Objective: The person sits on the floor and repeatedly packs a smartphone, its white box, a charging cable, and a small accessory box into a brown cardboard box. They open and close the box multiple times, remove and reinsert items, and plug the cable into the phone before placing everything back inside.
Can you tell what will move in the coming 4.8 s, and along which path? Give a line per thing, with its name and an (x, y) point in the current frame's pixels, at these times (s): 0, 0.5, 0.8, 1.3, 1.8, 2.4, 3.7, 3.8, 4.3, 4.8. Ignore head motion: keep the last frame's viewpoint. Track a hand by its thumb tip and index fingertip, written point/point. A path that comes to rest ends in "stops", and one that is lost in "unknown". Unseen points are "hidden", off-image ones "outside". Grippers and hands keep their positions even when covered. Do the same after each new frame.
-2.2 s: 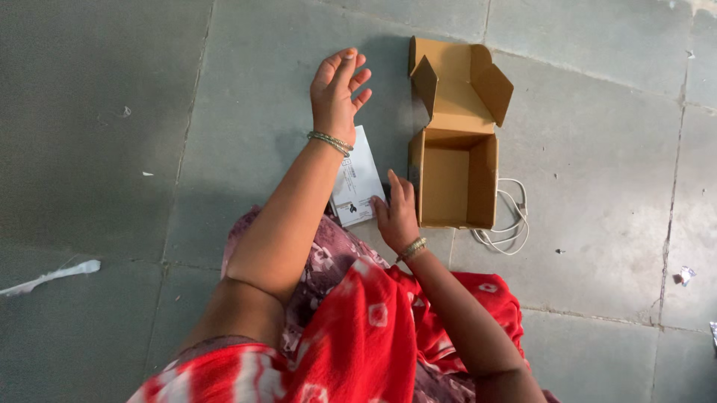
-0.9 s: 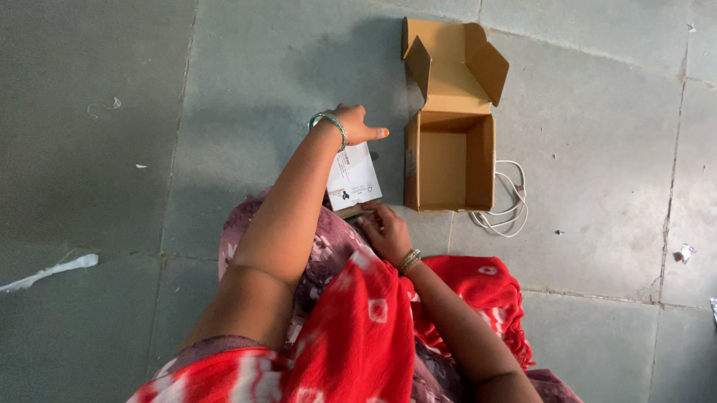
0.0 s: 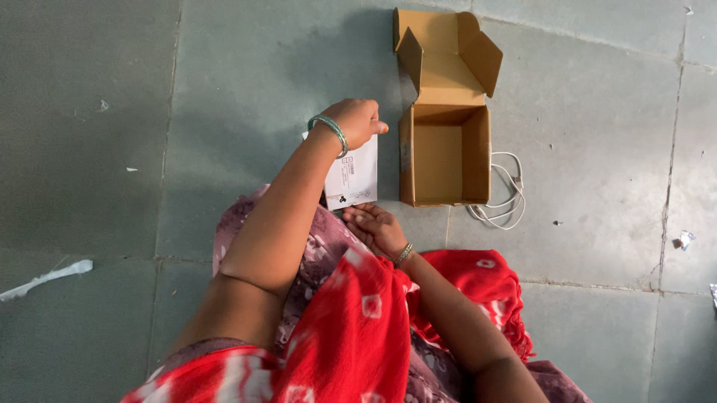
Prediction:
smartphone in clear case: hidden hidden hidden (362, 202) (362, 201) (404, 221) (386, 114) (389, 115) (388, 109) (396, 115)
white phone box: (352, 166) (346, 154) (350, 156) (345, 151) (331, 149) (328, 152) (318, 142) stops
left hand: (385, 126)/(370, 126) (368, 99)/(350, 112) (365, 97)/(346, 115) (351, 91)/(331, 108) (324, 93)/(315, 105) (339, 98)/(331, 90) (334, 78)/(394, 91) (336, 77)/(398, 94) (326, 71)/(407, 86) (336, 86)/(419, 97)
right hand: (361, 216)/(355, 207) (364, 211)/(359, 200) (369, 207)/(364, 207) (373, 203)/(370, 205) (382, 219)/(373, 227) (437, 218)/(441, 239) (476, 189)/(480, 189) (491, 191)/(496, 186) (482, 204)/(485, 204) (485, 200)/(492, 199)

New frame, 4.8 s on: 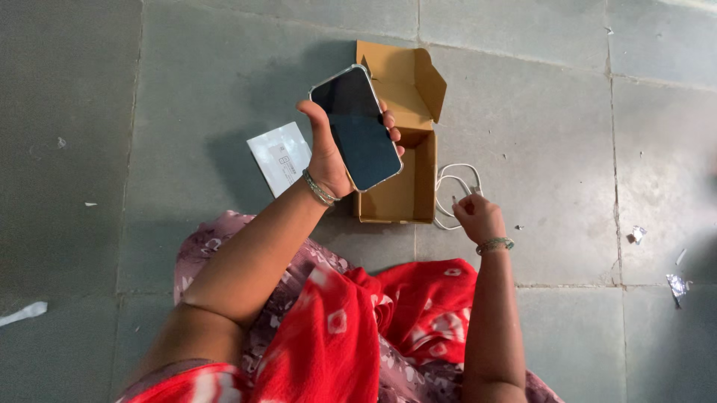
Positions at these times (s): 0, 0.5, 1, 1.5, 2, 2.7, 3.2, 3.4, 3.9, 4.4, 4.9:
smartphone in clear case: (356, 128) (358, 125) (364, 129) (365, 129) (365, 129) (365, 130) (362, 131) (364, 136) (370, 143) (405, 158) (429, 156)
left hand: (296, 103)/(378, 110) (285, 99)/(372, 103) (293, 101)/(379, 107) (292, 101)/(383, 108) (289, 100)/(388, 110) (299, 99)/(388, 113) (295, 98)/(387, 112) (298, 101)/(389, 119) (316, 111)/(399, 131) (379, 129)/(436, 157) (308, 141)/(258, 99)
right hand: (455, 206)/(461, 205) (413, 197)/(411, 191) (399, 200)/(394, 196) (396, 202)/(394, 199) (395, 202)/(393, 201) (394, 201)/(392, 200) (471, 188)/(475, 189) (457, 213)/(464, 205) (424, 199)/(431, 184) (379, 214)/(423, 160) (411, 199)/(406, 177)

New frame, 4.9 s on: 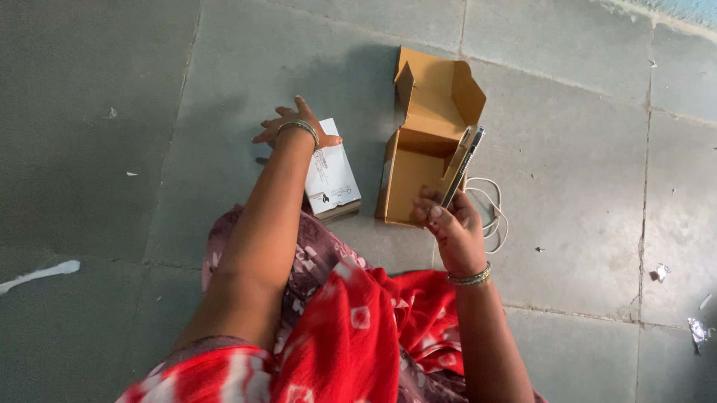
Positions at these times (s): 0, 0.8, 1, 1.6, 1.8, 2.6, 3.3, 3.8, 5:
smartphone in clear case: (459, 170) (424, 176) (437, 175) (441, 175) (434, 174) (421, 178) (416, 182) (411, 189) hidden
white phone box: (326, 168) (386, 124) (393, 124) (425, 118) (403, 98) (361, 76) (366, 83) (396, 104) (419, 136)
left hand: (339, 143)/(297, 96) (357, 72)/(378, 83) (359, 59)/(399, 87) (394, 136)/(445, 115) (372, 99)/(428, 90) (315, 71)/(381, 51) (312, 73)/(381, 58) (329, 84)/(416, 78) (349, 102)/(441, 105)
right hand: (437, 210)/(432, 188) (412, 221)/(414, 191) (425, 220)/(419, 189) (427, 225)/(419, 193) (419, 223)/(420, 188) (418, 225)/(436, 183) (410, 226)/(439, 183) (416, 235)/(451, 180) (442, 218)/(473, 199)

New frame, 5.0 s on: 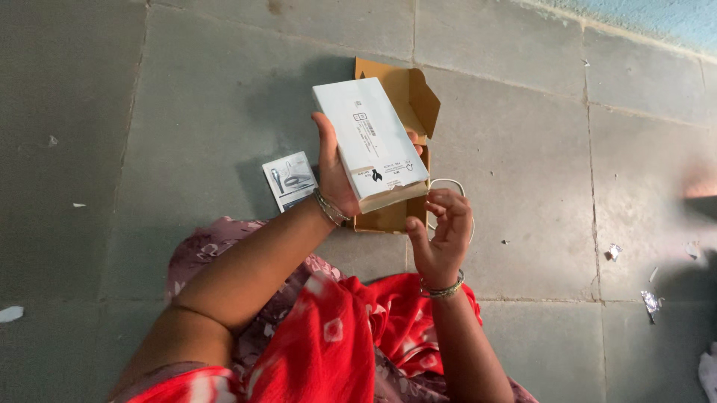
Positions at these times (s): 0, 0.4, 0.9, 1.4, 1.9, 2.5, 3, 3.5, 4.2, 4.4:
white phone box: (370, 142) (375, 145) (379, 145) (383, 142) (394, 144) (390, 148) (412, 156) (406, 188) (377, 187) (376, 189)
left hand: (307, 113)/(397, 109) (310, 122)/(403, 119) (312, 123)/(401, 121) (316, 125)/(409, 129) (328, 132)/(416, 130) (324, 123)/(414, 131) (354, 127)/(419, 133) (372, 158)/(349, 129) (368, 168)/(363, 133) (368, 168)/(362, 132)
right hand: (409, 219)/(437, 197) (398, 214)/(408, 203) (404, 213)/(408, 205) (407, 211)/(412, 206) (411, 210)/(430, 210) (428, 208)/(450, 184) (419, 221)/(435, 190) (419, 214)/(424, 201) (386, 225)/(390, 215) (386, 219)/(387, 215)

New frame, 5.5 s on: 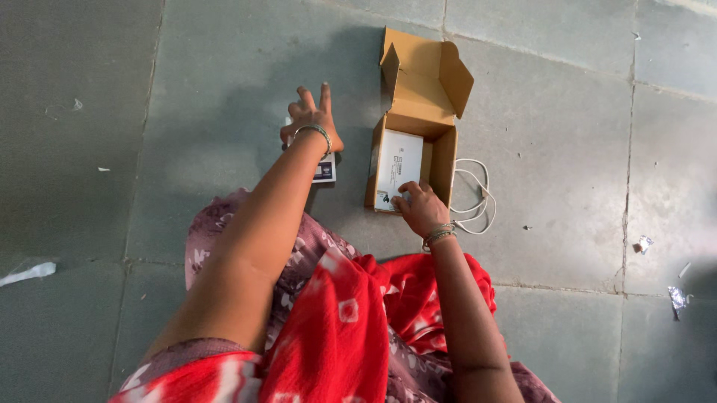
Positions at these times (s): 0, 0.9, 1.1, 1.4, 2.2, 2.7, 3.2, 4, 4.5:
small white and blue accessory box: (314, 154) (407, 141) (440, 163) (479, 170) (550, 158) (486, 165) (429, 192) (455, 173) (402, 171)
left hand: (337, 152)/(322, 84) (370, 103)/(417, 56) (414, 133)/(449, 79) (462, 171)/(458, 99) (472, 244)/(494, 159) (456, 194)/(466, 105) (409, 177)/(464, 143) (399, 114)/(414, 125) (382, 119)/(374, 116)
right hand: (394, 200)/(403, 192) (444, 187)/(418, 170) (452, 179)/(440, 154) (480, 185)/(501, 154) (550, 182)/(584, 155) (488, 184)/(526, 154) (444, 207)/(459, 168) (471, 179)/(484, 165) (411, 195)/(423, 172)

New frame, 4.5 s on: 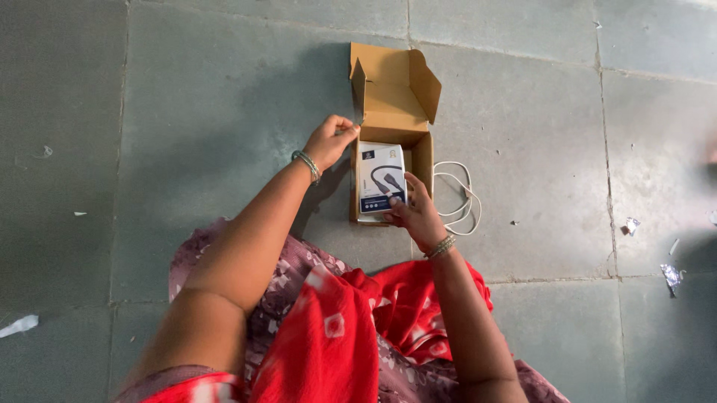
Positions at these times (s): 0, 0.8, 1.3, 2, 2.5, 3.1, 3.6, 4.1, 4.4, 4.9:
brown cardboard box: (392, 157) (396, 153) (402, 150) (397, 180) (395, 181) (402, 172) (401, 172) (394, 172) stops
left hand: (357, 129)/(350, 127) (359, 136)/(362, 118) (358, 134)/(363, 124) (355, 136)/(366, 134) (356, 134)/(363, 122) stops
right hand: (393, 201)/(403, 176) (399, 195)/(397, 187) (423, 186)/(429, 182) (493, 167)/(478, 157) (420, 224)/(438, 189) (438, 201)/(439, 179) (434, 204)/(437, 188) (410, 204)/(409, 186) (406, 206)/(407, 190) (406, 211)/(404, 195)

